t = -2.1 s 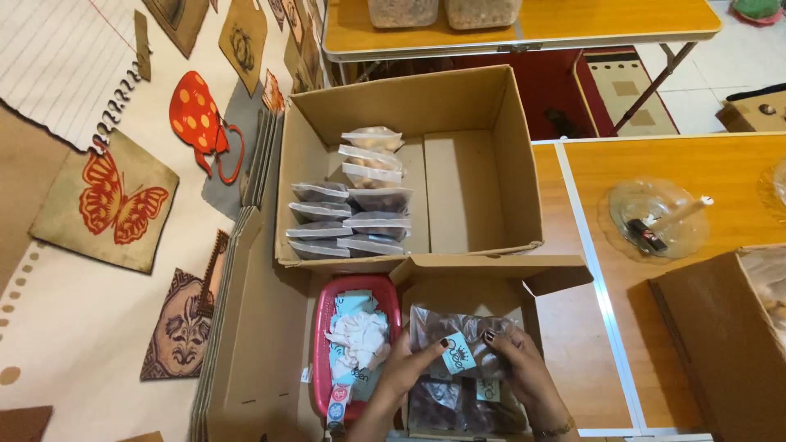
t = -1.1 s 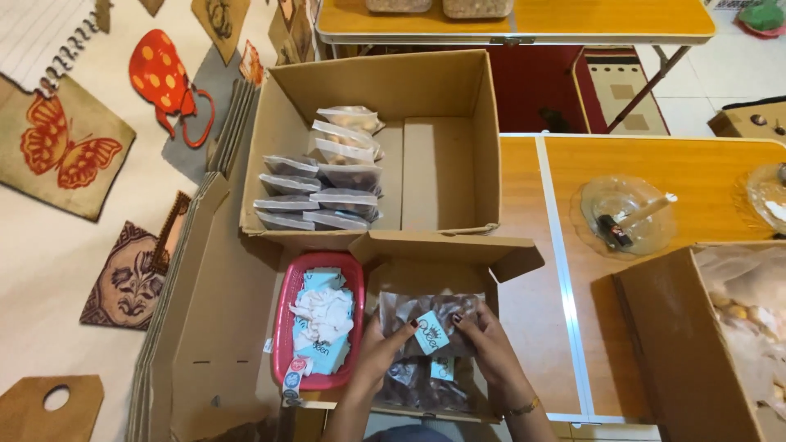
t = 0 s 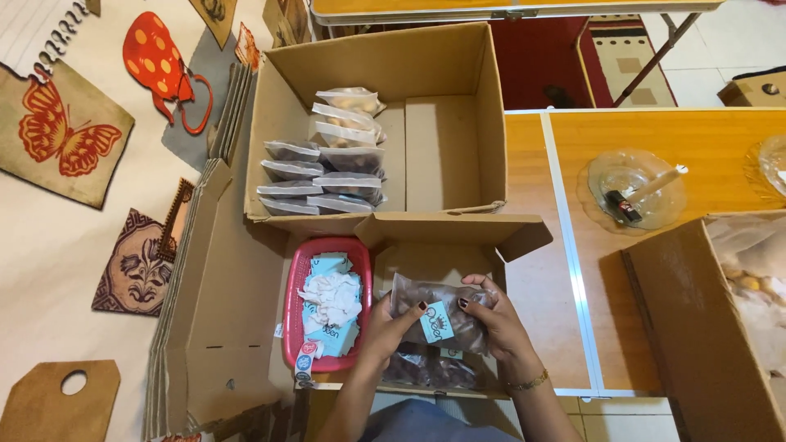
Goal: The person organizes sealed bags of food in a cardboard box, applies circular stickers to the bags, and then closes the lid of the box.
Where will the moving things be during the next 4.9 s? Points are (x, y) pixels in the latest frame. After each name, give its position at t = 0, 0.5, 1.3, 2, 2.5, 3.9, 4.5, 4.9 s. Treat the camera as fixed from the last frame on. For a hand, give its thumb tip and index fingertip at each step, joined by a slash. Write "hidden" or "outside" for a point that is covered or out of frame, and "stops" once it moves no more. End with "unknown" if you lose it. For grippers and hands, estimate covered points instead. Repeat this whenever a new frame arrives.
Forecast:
clear bag of dark food with blue label: (438, 314) (432, 298) (438, 294) (436, 302) (436, 305) (429, 279) (427, 271) (433, 272)
left hand: (424, 306)/(416, 293) (398, 289)/(394, 271) (403, 296)/(404, 275) (410, 298)/(410, 284) (402, 289)/(408, 290) (437, 333)/(421, 294) (444, 335)/(419, 297) (450, 341)/(429, 301)
right hand: (461, 303)/(465, 283) (463, 297)/(462, 278) (469, 295)/(467, 277) (474, 293)/(462, 281) (467, 292)/(462, 294) (431, 285)/(443, 272) (425, 299)/(420, 267) (432, 294)/(437, 266)

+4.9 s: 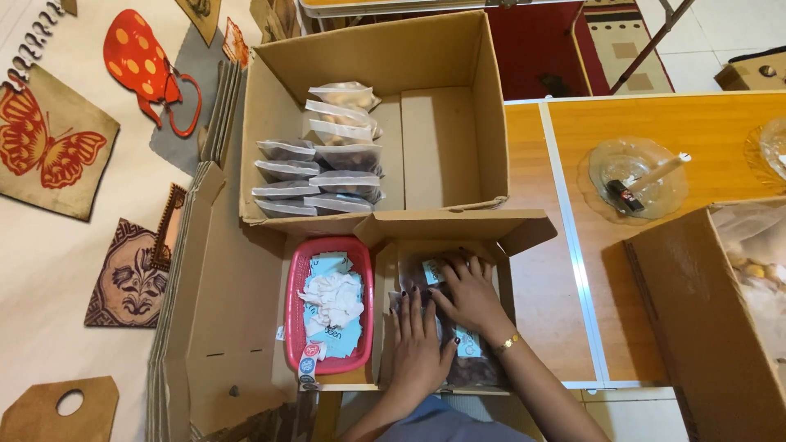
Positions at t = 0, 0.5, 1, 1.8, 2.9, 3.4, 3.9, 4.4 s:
strip of round stickers: (308, 360) (308, 360) (308, 360) (309, 365) (346, 374) (368, 357) (363, 330) (346, 343)
left hand: (454, 339)/(431, 299) (447, 335)/(420, 295) (381, 319)/(364, 288) (287, 364)/(303, 365) (340, 373)/(348, 373) (380, 398)/(385, 389) (371, 433)/(389, 393) outside/(372, 393)
right hand: (434, 293)/(438, 264) (430, 295)/(429, 261) (438, 323)/(437, 284) (433, 377)/(421, 336) (367, 411)/(355, 376) (361, 353)/(360, 350) (357, 274)/(358, 276) (334, 270)/(335, 270)

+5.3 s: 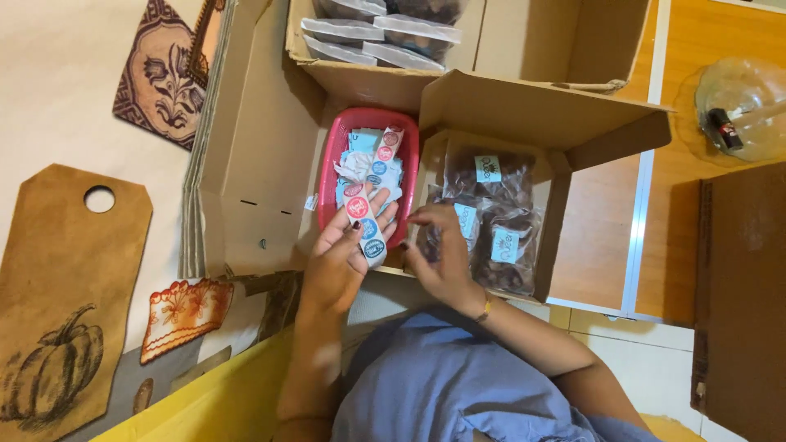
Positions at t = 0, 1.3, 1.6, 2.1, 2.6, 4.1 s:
strip of round stickers: (364, 219) (364, 219) (381, 217) (380, 218) (398, 222) (395, 200)
round black sticker: (373, 248) (443, 233) (456, 226) (451, 234) hidden (449, 231)
round blue sticker: (367, 228) (367, 227) (384, 232) (383, 234) (401, 240) (509, 239)
left hand: (363, 226)/(367, 187) (364, 227)/(364, 192) (379, 230)/(383, 201) (378, 231)/(384, 206) (394, 231)/(403, 207) (394, 222)/(391, 185)
right hand: (406, 241)/(412, 216) (446, 232)/(445, 234) (459, 234)/(460, 231) (452, 242)/(455, 233) (418, 246)/(415, 235) (519, 240)/(521, 246)

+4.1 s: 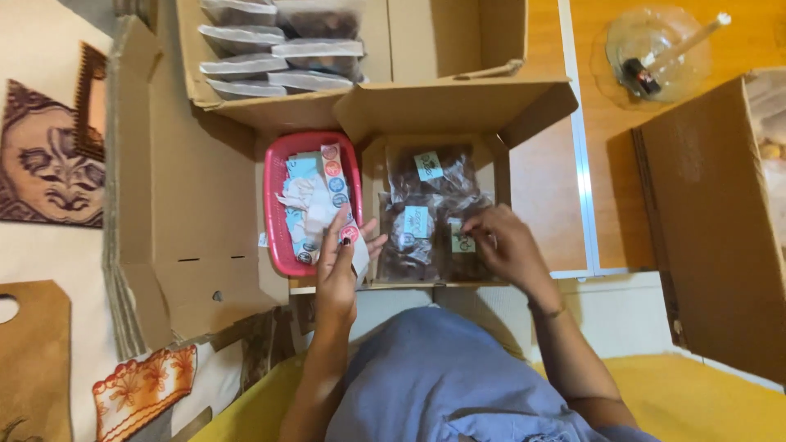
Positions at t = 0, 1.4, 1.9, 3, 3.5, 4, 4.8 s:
clear bag of dark food with blue label: (430, 171) (430, 171) (430, 171) (488, 193) (464, 177) (460, 176) (456, 178)
strip of round stickers: (345, 221) (362, 228) (365, 234) (413, 221) stops
round blue sticker: (463, 233) hidden (452, 244) stops
left hand: (349, 243)/(338, 208) (400, 258)/(390, 228) (403, 269)/(386, 241) (444, 273)/(445, 237) (458, 275)/(454, 249) stops
right hand: (473, 232)/(475, 238) (440, 267)/(452, 227) (441, 243)/(451, 210) (486, 209)/(510, 177) (452, 187)/(479, 162) (431, 191)/(455, 172) (427, 202)/(442, 164)

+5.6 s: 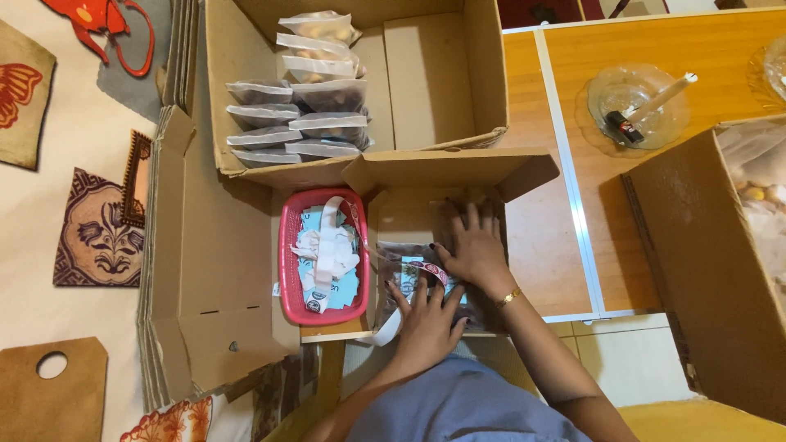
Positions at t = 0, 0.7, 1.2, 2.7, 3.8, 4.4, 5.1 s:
clear bag of dark food with blue label: (459, 223) (421, 227) (445, 226) stops
strip of round stickers: (420, 266) (335, 257) (328, 259) (312, 315) (310, 327) (331, 330) (342, 306)
left hand: (464, 319)/(460, 286) (353, 299)/(340, 275) (314, 303)/(295, 272) (431, 238)/(422, 214) (332, 351)/(300, 349) (335, 351)/(314, 342) (359, 400)/(391, 384)
right hand: (436, 248)/(450, 209) (428, 258)/(401, 228) (502, 224)/(506, 205) (498, 221)/(501, 207) (351, 349)/(346, 347) (340, 363)/(336, 348) (337, 219)/(344, 234)

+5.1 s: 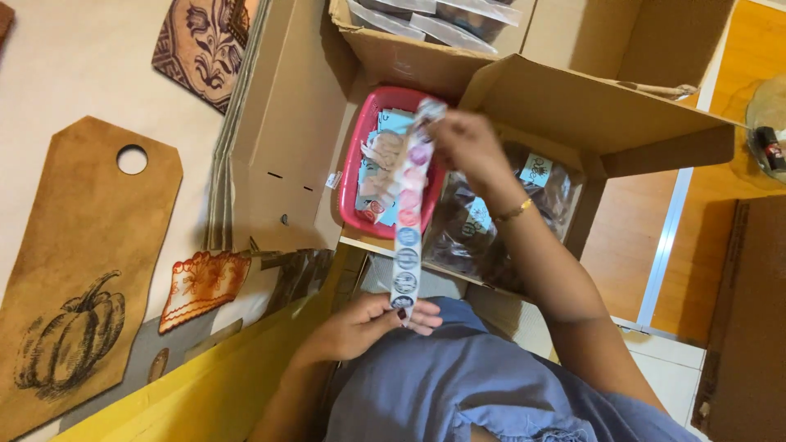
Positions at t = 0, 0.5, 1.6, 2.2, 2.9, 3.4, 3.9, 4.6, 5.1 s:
strip of round stickers: (409, 219) (393, 203) (426, 211) (441, 178) (426, 171) (343, 193) (381, 168) (400, 161) (392, 159)
round red sticker: hidden (418, 254) (454, 231) (570, 183) (539, 172) stops
left hand: (407, 314)/(436, 311) (381, 180)/(404, 148) (440, 237)/(450, 237) (441, 214)/(461, 211) (419, 210)/(430, 192) (354, 201)/(316, 172) (465, 151)/(461, 141) (391, 205)/(410, 176) (380, 208)/(392, 183)
right hand: (432, 126)/(436, 144) (421, 265)/(416, 261) (458, 233)/(455, 223) (576, 182)/(576, 177) (539, 186)/(565, 158) (511, 208)/(527, 180) (581, 194)/(595, 175) outside outside

